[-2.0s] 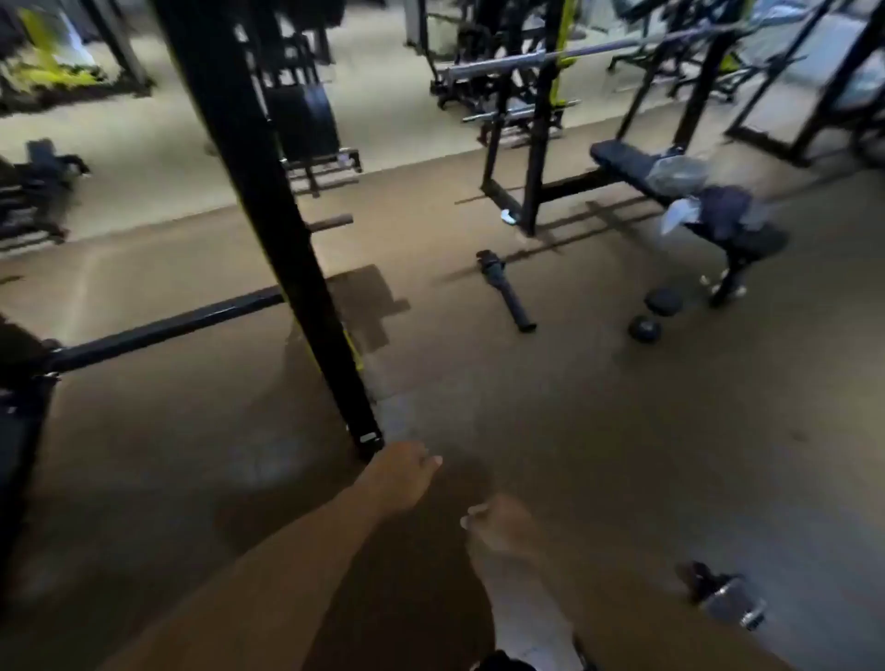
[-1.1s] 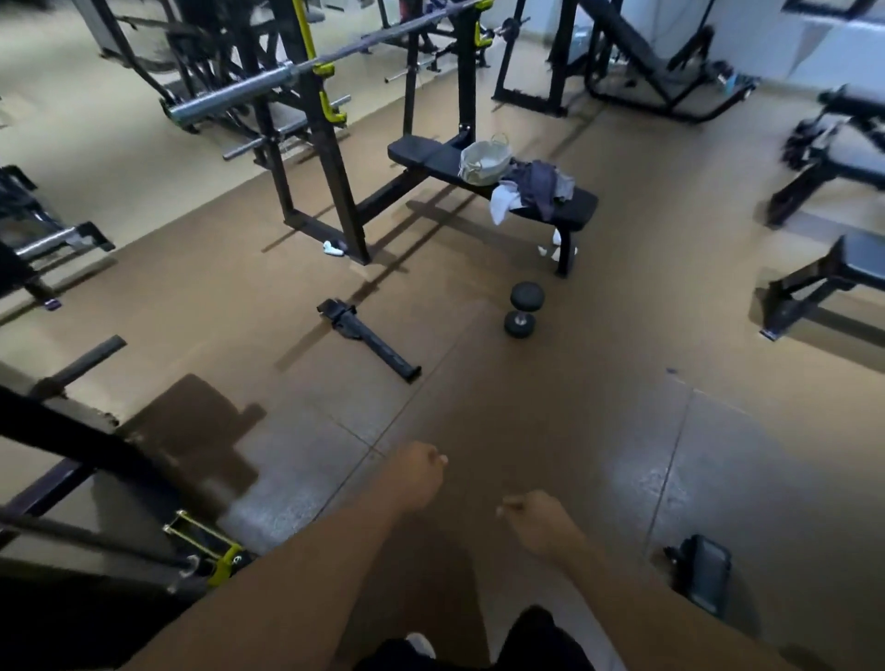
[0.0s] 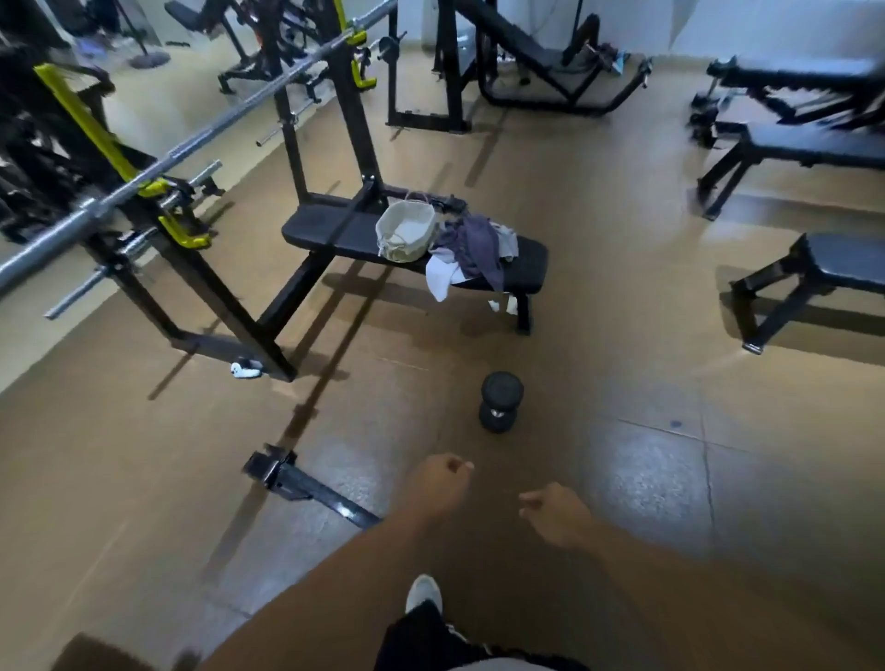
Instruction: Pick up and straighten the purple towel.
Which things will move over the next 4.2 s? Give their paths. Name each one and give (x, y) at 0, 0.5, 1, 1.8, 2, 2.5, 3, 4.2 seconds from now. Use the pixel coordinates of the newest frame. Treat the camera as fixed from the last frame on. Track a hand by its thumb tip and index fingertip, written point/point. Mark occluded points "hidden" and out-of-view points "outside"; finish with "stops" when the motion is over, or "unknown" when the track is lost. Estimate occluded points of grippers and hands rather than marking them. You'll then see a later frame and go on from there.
left hand: (469, 465)/(468, 488) (575, 375)/(567, 386) (660, 282)/(647, 290) (550, 191)/(540, 201) (516, 170)/(510, 182) (459, 151)/(458, 158) (442, 186)/(441, 192) (467, 236)/(464, 231)
right hand: (523, 510)/(522, 512) (614, 421)/(608, 422) (692, 328)/(685, 334) (594, 210)/(597, 214) (560, 187)/(558, 195) (511, 174)/(518, 169) (474, 204)/(477, 210) (478, 238)/(476, 237)

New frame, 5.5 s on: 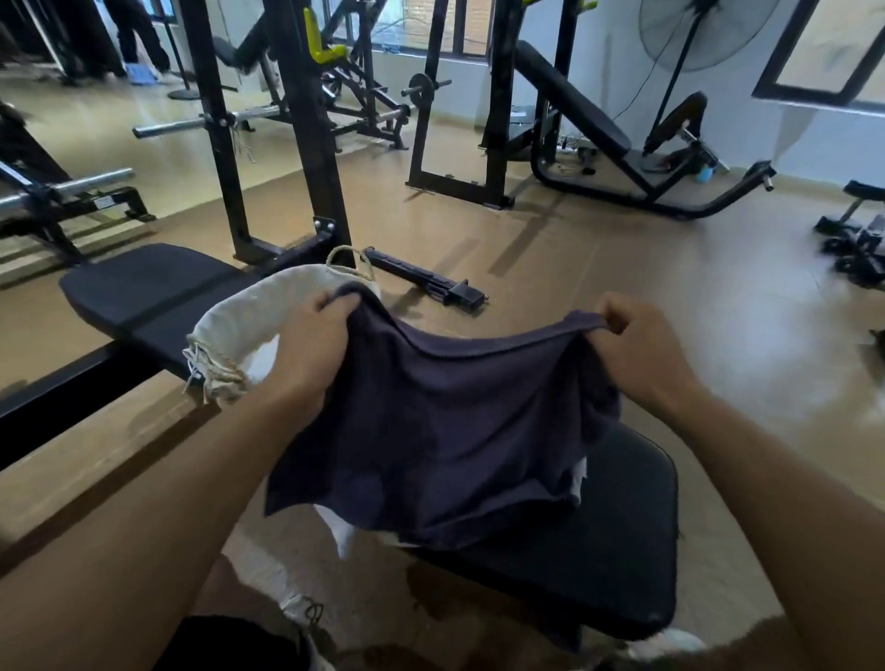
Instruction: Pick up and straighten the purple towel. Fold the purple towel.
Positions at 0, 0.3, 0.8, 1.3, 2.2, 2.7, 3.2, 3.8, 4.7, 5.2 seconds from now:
purple towel: (449, 422) (462, 450) (451, 438) (474, 417) (442, 441) (428, 445) (461, 442) (462, 442) (469, 449) (467, 454)
left hand: (358, 291)/(370, 299) (452, 350)/(451, 364) (434, 361)/(441, 354) (412, 335)/(383, 359) (445, 386)/(446, 368) (442, 372)/(439, 349) (454, 392)/(468, 350) (451, 375)/(463, 369) (462, 395)/(469, 378) (462, 394)/(471, 383)
right hand: (589, 326)/(606, 339) (511, 374)/(525, 375) (464, 373)/(491, 365) (598, 290)/(596, 309) (484, 399)/(461, 368) (449, 399)/(445, 400) (465, 378)/(470, 373) (468, 379)/(470, 372) (464, 391)/(468, 382) (460, 392)/(467, 385)

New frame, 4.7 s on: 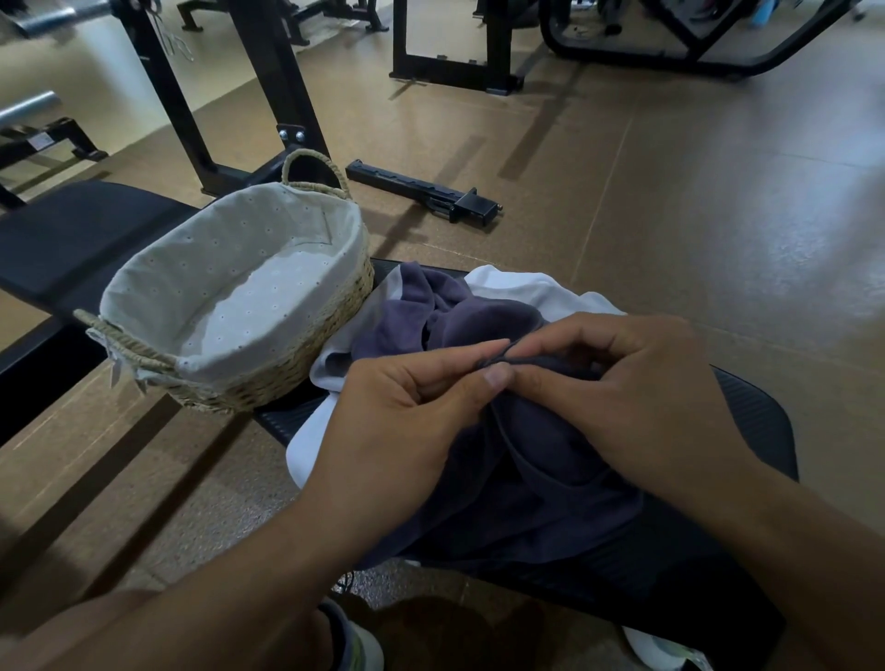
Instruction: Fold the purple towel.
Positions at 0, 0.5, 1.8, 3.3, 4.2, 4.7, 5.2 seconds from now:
purple towel: (514, 463) (513, 470) (482, 449) (500, 417) (571, 297) (689, 651) (690, 491)
left hand: (497, 380)/(504, 345) (497, 382)/(509, 353) (405, 328)/(415, 326) (345, 291)/(355, 291) outside (280, 252)/(303, 289) (200, 193)/(236, 214)
right hand: (500, 375)/(506, 360) (493, 371)/(503, 361) (561, 334)/(566, 328) (660, 323)/(713, 353) unknown

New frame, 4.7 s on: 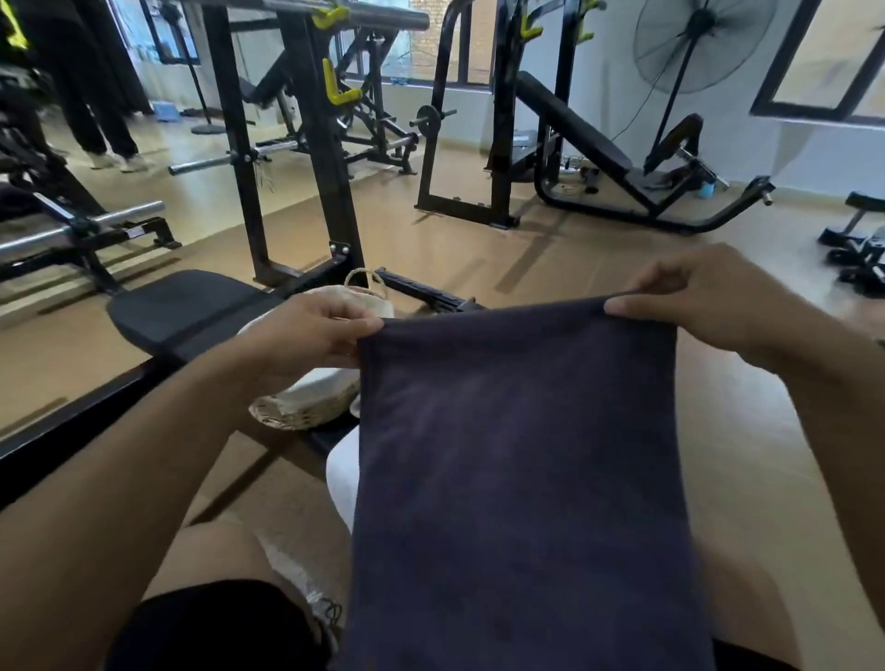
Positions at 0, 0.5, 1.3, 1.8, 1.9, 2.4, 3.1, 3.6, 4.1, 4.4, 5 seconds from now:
purple towel: (523, 477) (513, 402) (480, 440) (464, 447) (468, 446) (488, 450) (488, 452) (491, 462) (475, 448) (475, 458) (476, 457)
left hand: (385, 323)/(392, 336) (375, 303)/(376, 309) (403, 338)/(401, 337) (449, 363)/(451, 354) (457, 371)/(462, 361) (477, 389)/(474, 365) (475, 391)/(479, 371) (486, 410)/(498, 398) (456, 382)/(466, 373) (469, 393)/(476, 386) (435, 392)/(444, 379)
right hand: (604, 309)/(616, 309) (619, 341)/(619, 342) (550, 338)/(545, 335) (476, 386)/(470, 377) (479, 379)/(473, 376) (479, 385)/(477, 379) (476, 394)/(478, 383) (516, 398)/(505, 386) (514, 401)/(505, 361) (504, 406)/(491, 354) (513, 395)/(522, 389)

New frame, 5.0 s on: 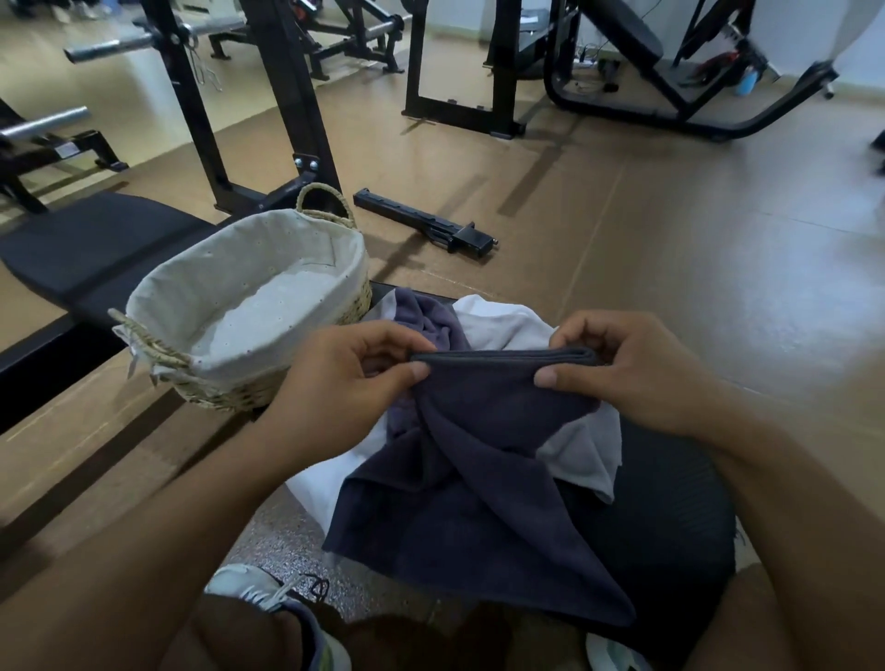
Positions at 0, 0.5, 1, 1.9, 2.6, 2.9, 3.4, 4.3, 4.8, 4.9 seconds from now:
purple towel: (481, 477) (466, 474) (452, 497) (530, 419) (451, 411) (455, 417) (455, 416) (492, 411) stops
left hand: (419, 372)/(430, 354) (383, 281)/(408, 248) (424, 290)/(434, 257) (413, 366)/(390, 399) (397, 353)/(387, 337) (392, 347)/(403, 355) (390, 360)/(395, 355) (390, 373)/(373, 363) (376, 354)/(382, 356) (374, 351)/(380, 353)
right hand: (541, 381)/(553, 368) (528, 349)/(590, 325) (461, 372)/(505, 314) (653, 305)/(665, 342) (445, 336)/(441, 313) (413, 381)/(418, 355) (422, 365)/(433, 362) (562, 368)/(561, 344) (576, 351)/(596, 350) (575, 357)/(598, 358)

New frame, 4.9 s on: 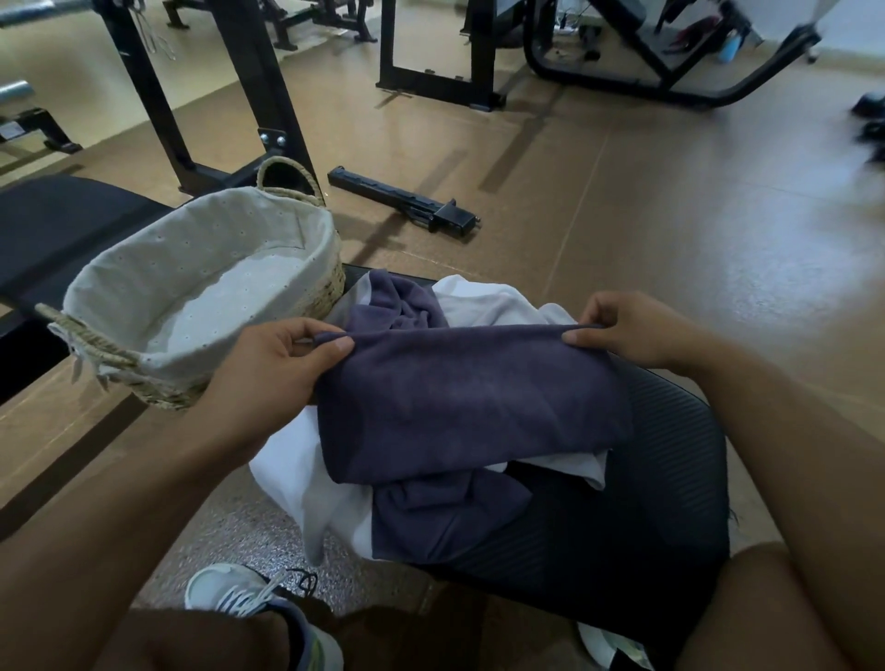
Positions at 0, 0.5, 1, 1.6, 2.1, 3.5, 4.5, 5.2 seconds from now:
purple towel: (474, 400) (475, 398) (484, 385) (486, 373) (431, 428) (457, 378) (412, 423) (426, 379)
left hand: (344, 340)/(351, 343) (368, 338)/(363, 345) (358, 337)/(365, 323) (331, 302)/(341, 334) (419, 332)/(387, 361) (345, 288)/(346, 310) (405, 332)/(363, 354) (372, 325)/(376, 308)
right hand: (562, 338)/(586, 339) (547, 356)/(551, 342) (603, 320)/(612, 317) (580, 258)/(583, 281) (419, 335)/(435, 334) (507, 268)/(511, 301) (388, 410)/(395, 396) (533, 333)/(509, 327)

